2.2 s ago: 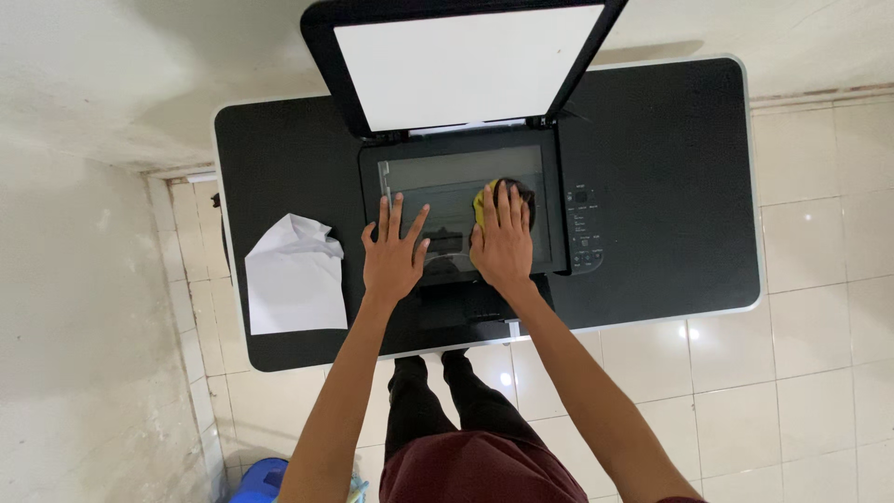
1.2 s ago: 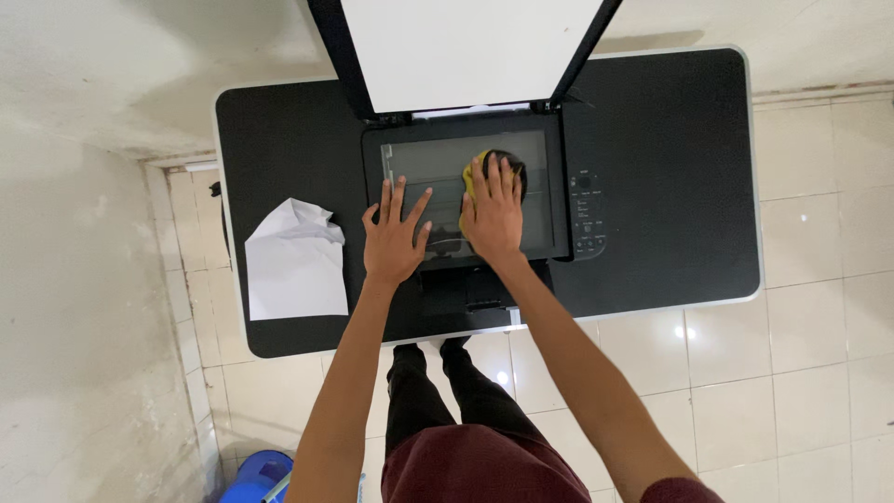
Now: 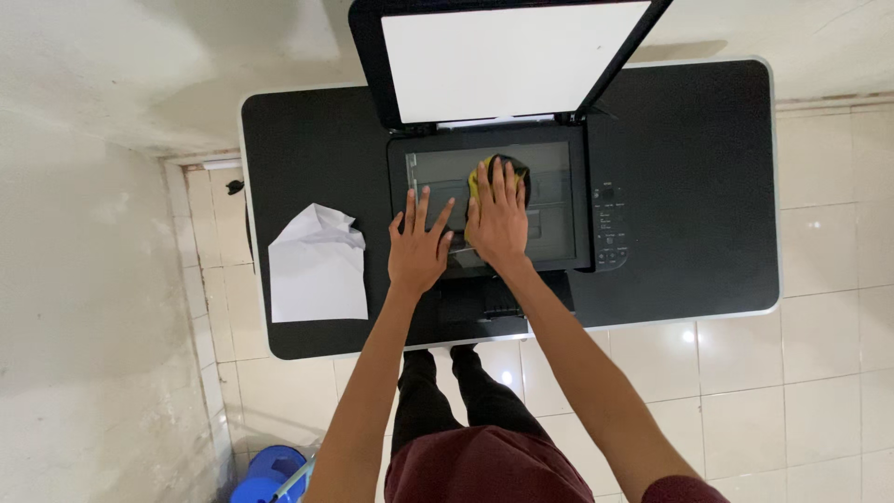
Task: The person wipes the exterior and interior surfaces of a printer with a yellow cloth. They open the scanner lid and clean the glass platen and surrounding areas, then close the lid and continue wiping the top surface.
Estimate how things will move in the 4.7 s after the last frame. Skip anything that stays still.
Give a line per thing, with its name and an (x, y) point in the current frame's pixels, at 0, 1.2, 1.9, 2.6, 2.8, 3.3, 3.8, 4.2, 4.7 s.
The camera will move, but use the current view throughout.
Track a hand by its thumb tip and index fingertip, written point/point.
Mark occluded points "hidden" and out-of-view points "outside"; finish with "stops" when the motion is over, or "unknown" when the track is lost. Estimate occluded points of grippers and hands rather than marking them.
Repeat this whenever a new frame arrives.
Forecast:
yellow and black cloth: (499, 184) (496, 229) (489, 218) (484, 163) (485, 165) (483, 168) (478, 228) (471, 238) (469, 183)
left hand: (450, 232)/(451, 200) (444, 228)/(450, 196) (445, 227)/(450, 196) (431, 245)/(445, 201) (425, 239)/(437, 200) (416, 238)/(408, 202) stops
right hand: (474, 197)/(483, 164) (473, 239)/(480, 208) (466, 231)/(475, 197) (460, 176)/(468, 141) (462, 178)/(468, 142) (460, 181)/(465, 146) (453, 240)/(463, 206) (449, 253)/(457, 218) (445, 199)/(452, 161)

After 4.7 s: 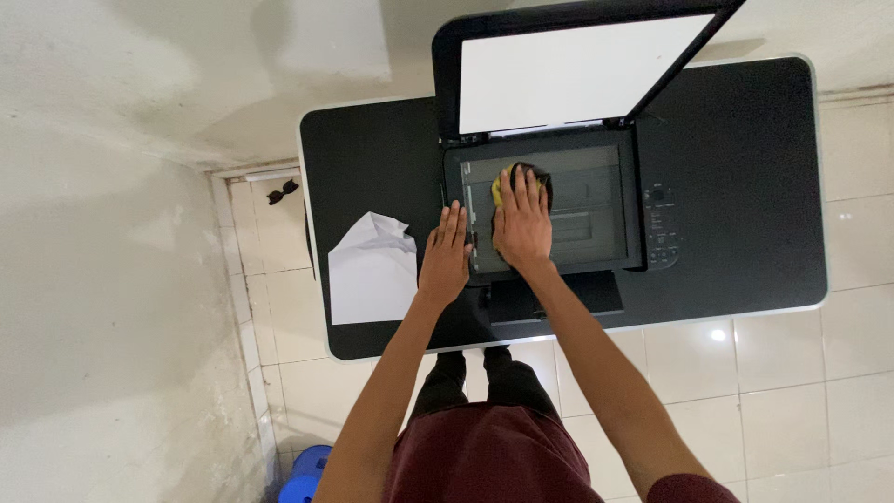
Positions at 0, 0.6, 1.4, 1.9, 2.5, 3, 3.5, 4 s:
yellow and black cloth: (522, 191) (519, 173) (517, 254) (506, 228) (496, 181) (498, 177) (496, 224) (502, 257)
left hand: (469, 241)/(463, 209) (470, 246)/(461, 210) (466, 246)/(465, 209) (465, 247)/(463, 210) (466, 249)/(463, 212) (460, 256)/(452, 219) stops
right hand: (499, 207)/(506, 170) (498, 188)/(502, 152) (496, 267)/(498, 237) (485, 242)/(487, 210) (476, 194)/(475, 162) (474, 191)/(484, 157) (481, 244)/(478, 212) (486, 273)/(484, 244)

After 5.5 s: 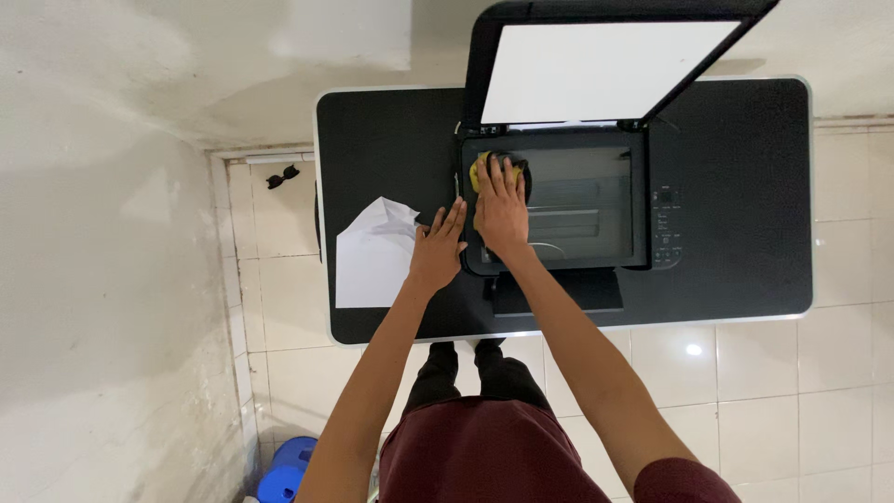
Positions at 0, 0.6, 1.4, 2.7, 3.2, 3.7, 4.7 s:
yellow and black cloth: (500, 177) (505, 236) (504, 188) (498, 180) (489, 196) (486, 202) (486, 208)
left hand: (463, 243)/(463, 204) (464, 242)/(465, 205) (464, 242)/(466, 205) (519, 195)/(512, 158) (512, 208)/(498, 174) (512, 215)/(496, 180) (510, 223)/(495, 188)
right hand: (482, 195)/(483, 160) (489, 251)/(488, 220) (485, 206)/(486, 171) (548, 195)/(557, 161) stops

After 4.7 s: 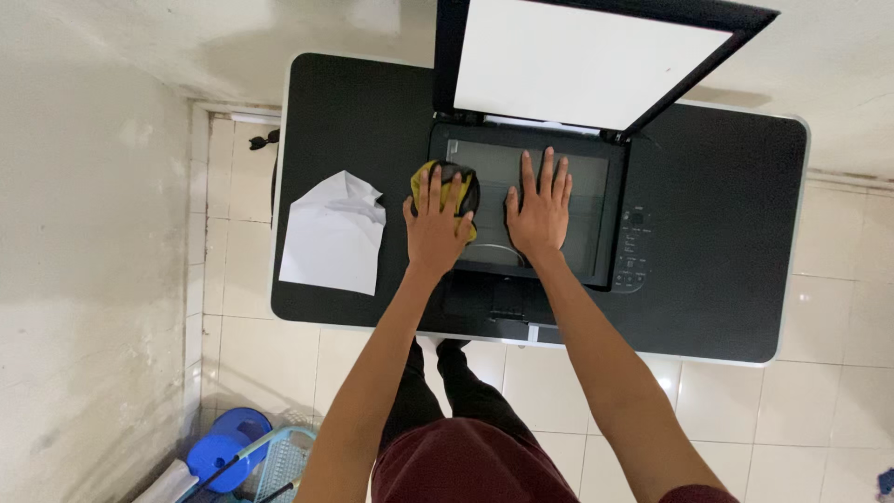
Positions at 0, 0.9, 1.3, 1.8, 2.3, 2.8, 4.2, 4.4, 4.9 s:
yellow and black cloth: (444, 196) (448, 168) (450, 157) (476, 154) (453, 189) (444, 187) (457, 128) stops
left hand: (468, 214)/(456, 176) (473, 184)/(461, 144) (477, 175)/(466, 135) (495, 178)/(495, 137) (464, 202)/(467, 172) (402, 187)/(414, 167) (409, 123)/(421, 96) (427, 105)/(445, 67) (433, 103)/(461, 56)
right hand: (512, 188)/(527, 153) (513, 187)/(528, 153) (514, 186)/(529, 150) (515, 183)/(527, 149) (511, 183)/(523, 150) (441, 201)/(467, 166) (455, 131)/(470, 121) (447, 124)/(467, 110) (453, 133)/(472, 116)

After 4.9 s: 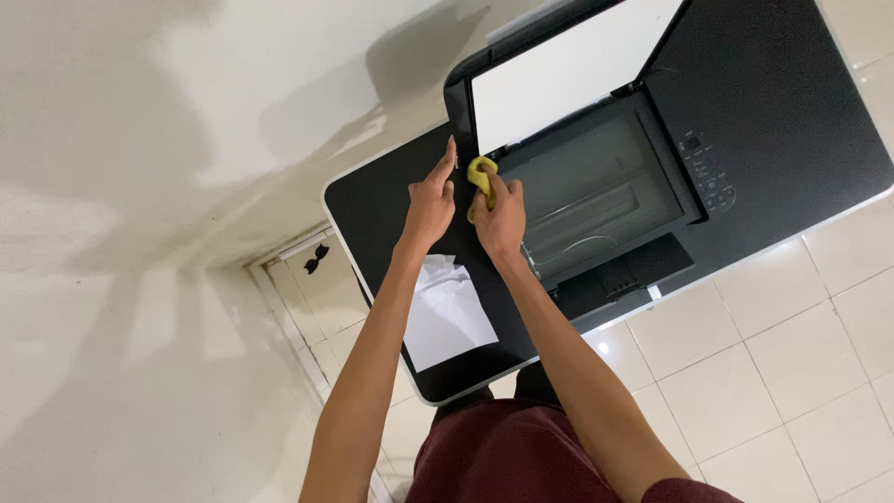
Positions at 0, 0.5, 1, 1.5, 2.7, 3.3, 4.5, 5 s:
yellow and black cloth: (481, 182) (474, 187) (467, 188) (467, 194) (473, 177) stops
right hand: (480, 193)/(488, 168) (474, 199)/(482, 177) (470, 204)/(473, 183) (471, 205)/(471, 184) (473, 196)/(478, 166) (475, 200)/(475, 165) stops

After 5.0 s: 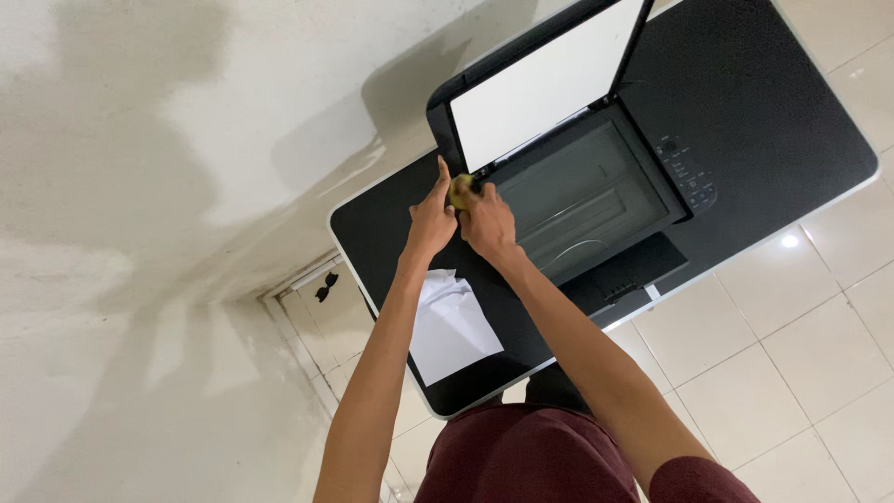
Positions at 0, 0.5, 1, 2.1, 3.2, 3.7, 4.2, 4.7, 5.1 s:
yellow and black cloth: (462, 193) (460, 206) (468, 186) (469, 192) (460, 192) (460, 195) (461, 194) (528, 213) (611, 178)
left hand: (448, 208)/(439, 159) (445, 209)/(438, 159) (443, 209)/(438, 159) (447, 213)/(448, 162) (443, 213)/(442, 161) (445, 211)/(440, 160) (445, 214)/(440, 163) (440, 203)/(429, 169) (516, 174)/(529, 139)
right hand: (467, 214)/(462, 181) (469, 217)/(462, 194) (460, 187)/(468, 176) (467, 207)/(469, 185) (453, 210)/(455, 194) (452, 213)/(455, 195) (453, 211)/(456, 201) (535, 209)/(528, 197) (603, 181)/(638, 153)

